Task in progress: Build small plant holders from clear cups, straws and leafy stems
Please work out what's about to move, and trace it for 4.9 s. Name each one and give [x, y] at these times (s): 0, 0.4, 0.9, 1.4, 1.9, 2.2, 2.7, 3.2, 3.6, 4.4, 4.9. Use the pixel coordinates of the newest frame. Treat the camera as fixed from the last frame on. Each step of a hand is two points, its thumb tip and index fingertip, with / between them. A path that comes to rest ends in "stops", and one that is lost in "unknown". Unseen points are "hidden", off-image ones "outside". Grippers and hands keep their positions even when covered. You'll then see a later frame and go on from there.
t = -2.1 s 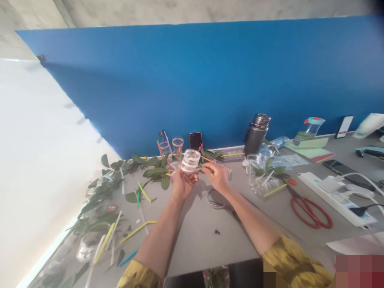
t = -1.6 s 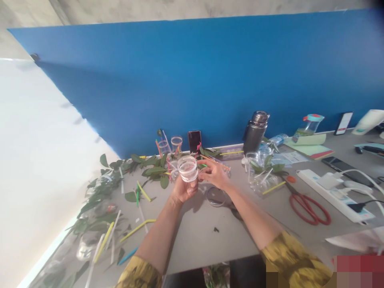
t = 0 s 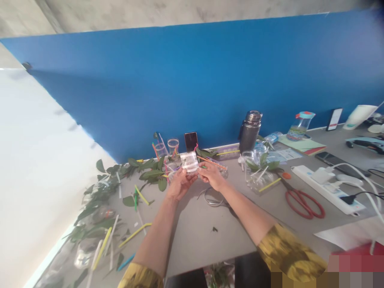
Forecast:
clear plastic cup with tape bands: [190, 162] [193, 163] [193, 163] [194, 164] [190, 164] [194, 166] [191, 163] [191, 162] [197, 165] [197, 169] [203, 173]
white tape backing strip: hidden hidden hidden [197, 157] [199, 158] [207, 157] [223, 154] [219, 164] [219, 164] hidden hidden
left hand: [187, 170]/[191, 165] [186, 168]/[195, 169] [190, 170]/[193, 166] [193, 171]/[191, 166] [192, 170]/[185, 166] [196, 174]/[188, 165] [182, 165]/[190, 166] [187, 168]/[188, 164] [198, 174]/[184, 158] [195, 177]/[197, 161] [204, 182]/[202, 166]
right hand: [197, 169]/[199, 168] [196, 173]/[193, 167] [195, 171]/[195, 165] [205, 162]/[208, 161] [206, 162]/[212, 162] [216, 155]/[220, 153] [235, 148]/[239, 148] [236, 147]/[235, 147] [222, 151]/[221, 151] [203, 164]/[201, 169] [211, 162]/[210, 165]

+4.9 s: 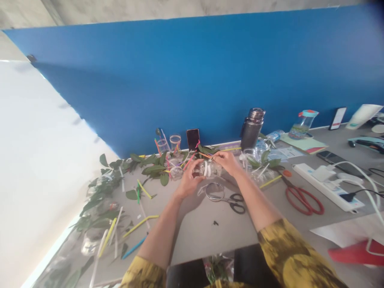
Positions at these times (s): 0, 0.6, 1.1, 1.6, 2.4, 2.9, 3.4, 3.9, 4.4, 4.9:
clear plastic cup with tape bands: [205, 169] [195, 157] [184, 156] [189, 159] [192, 156] [194, 157] [200, 157] [196, 158] [196, 164] [204, 164]
white tape backing strip: [208, 166] [208, 157] [197, 163] [219, 132] [231, 153] [235, 160] [239, 170] [239, 170] hidden hidden
white tape backing strip: hidden hidden hidden hidden hidden hidden [196, 164] [196, 164] [204, 160] [227, 140]
left hand: [206, 178]/[204, 161] [190, 164]/[191, 157] [184, 160]/[182, 156] [191, 167]/[183, 156] [184, 160]/[193, 163] [192, 164]/[191, 161] [200, 167]/[193, 157] [197, 167]/[186, 156] [196, 171]/[193, 160] [201, 173]/[198, 159]
right hand: [213, 158]/[212, 161] [215, 158]/[213, 161] [208, 168]/[208, 169] [238, 133]/[238, 136] [245, 146]/[241, 143] [217, 154]/[216, 157] [203, 169]/[204, 172] [205, 169]/[206, 173] [216, 161]/[218, 166] [240, 145]/[243, 148]

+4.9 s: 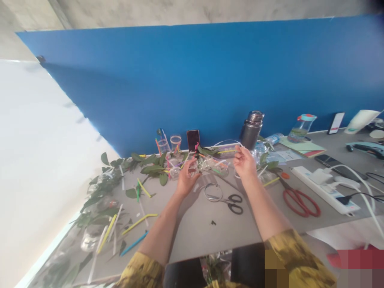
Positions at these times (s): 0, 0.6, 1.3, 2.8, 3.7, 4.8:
clear plastic cup with tape bands: [203, 165] [208, 164] [208, 164] [205, 163] [185, 154] [186, 157]
left hand: [200, 173]/[197, 160] [206, 173]/[199, 162] [207, 173]/[198, 161] [205, 172]/[197, 158] [182, 159]/[185, 154] [172, 159]/[185, 156]
right hand: [239, 147]/[241, 149] [239, 146]/[241, 154] [219, 157]/[218, 161] [212, 165]/[210, 168] [225, 154]/[223, 159] [181, 183]/[181, 184]

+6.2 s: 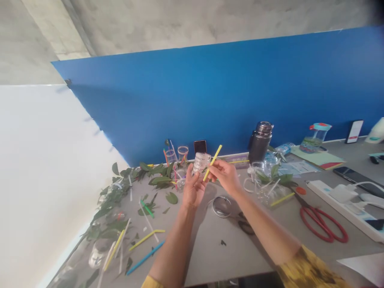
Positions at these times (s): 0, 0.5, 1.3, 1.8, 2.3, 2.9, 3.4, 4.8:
clear plastic cup with tape bands: [201, 164] [204, 176] [204, 175] [206, 177] [210, 181] [210, 181] [209, 181] hidden
yellow straw: [212, 162] [214, 168] [213, 169] [212, 172] [219, 177] [219, 178] [218, 178] [216, 168]
yellow straw: [146, 238] [146, 238] [146, 238] [146, 238] [146, 238] [146, 238] [146, 238] [175, 192]
left hand: [199, 170]/[197, 163] [205, 183]/[200, 175] [208, 183]/[200, 171] [212, 186]/[204, 175] [216, 191]/[210, 177] [215, 191]/[205, 174] [214, 192]/[209, 177] [212, 183]/[209, 176]
right hand: [209, 165]/[210, 168] [210, 173]/[211, 174] [212, 175]/[212, 172] [214, 177]/[213, 170] [213, 181]/[214, 183] [213, 187]/[216, 187] [214, 181]/[215, 183] [183, 186]/[179, 189]

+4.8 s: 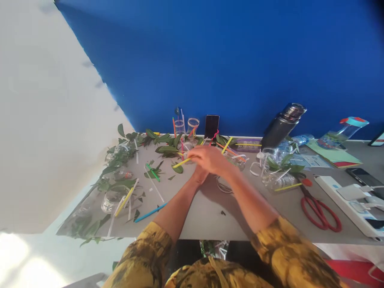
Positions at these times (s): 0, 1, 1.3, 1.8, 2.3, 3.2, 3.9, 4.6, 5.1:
clear plastic cup with tape bands: hidden [214, 159] [213, 157] [214, 155] [213, 156] [214, 153] [213, 151] [210, 161] [220, 158]
yellow straw: [227, 146] [219, 155] [221, 149] [224, 148] [222, 150] [224, 149] [222, 148] [228, 153] [232, 156]
yellow straw: [182, 162] [222, 162] [224, 156] [222, 158] [221, 161] [221, 161] [219, 158] [243, 160] [233, 162]
green straw: [153, 172] [153, 172] [153, 172] [153, 172] [153, 172] [153, 172] [153, 172] [153, 172] [186, 155]
left hand: [219, 160]/[215, 153] [216, 158]/[216, 154] [215, 156]/[212, 152] [216, 159]/[210, 150] [216, 160]/[210, 153] [217, 159]/[209, 147] [214, 157]/[207, 151] [219, 159]/[214, 154] [222, 165]/[215, 157]
right hand: [191, 158]/[186, 161] [226, 151]/[219, 152] [232, 144]/[228, 145] [223, 149]/[222, 154] [218, 153]/[219, 158] [218, 153]/[220, 146] [216, 150]/[220, 144] [211, 146]/[207, 143] unknown

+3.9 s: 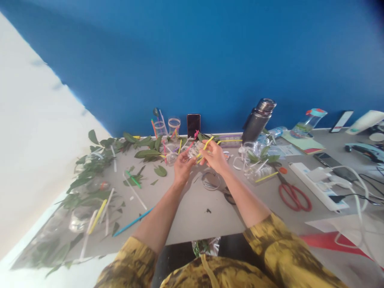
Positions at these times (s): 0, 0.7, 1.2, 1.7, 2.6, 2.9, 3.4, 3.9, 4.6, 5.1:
clear plastic cup with tape bands: [196, 151] [194, 162] [204, 157] [199, 157] [199, 158] [199, 157] [199, 154] [200, 154] [201, 153] [199, 151]
yellow straw: [205, 147] [211, 152] [215, 154] [207, 160] [218, 148] [218, 145] hidden hidden hidden hidden
yellow straw: [201, 158] [225, 157] [216, 160] [208, 164] hidden hidden hidden hidden hidden hidden
green straw: [133, 179] [133, 179] [168, 157] [199, 138] [206, 151] [206, 149] [210, 149] [209, 151] [210, 151] [207, 149]
left hand: [197, 157]/[190, 151] [203, 159]/[198, 154] [206, 164]/[199, 156] [205, 163]/[197, 152] [207, 164]/[197, 154] [200, 159]/[196, 154] [202, 160]/[195, 153] [201, 159]/[196, 153] [201, 159]/[196, 152] [198, 158]/[192, 150]
right hand: [198, 150]/[201, 144] [191, 146]/[187, 144] unknown

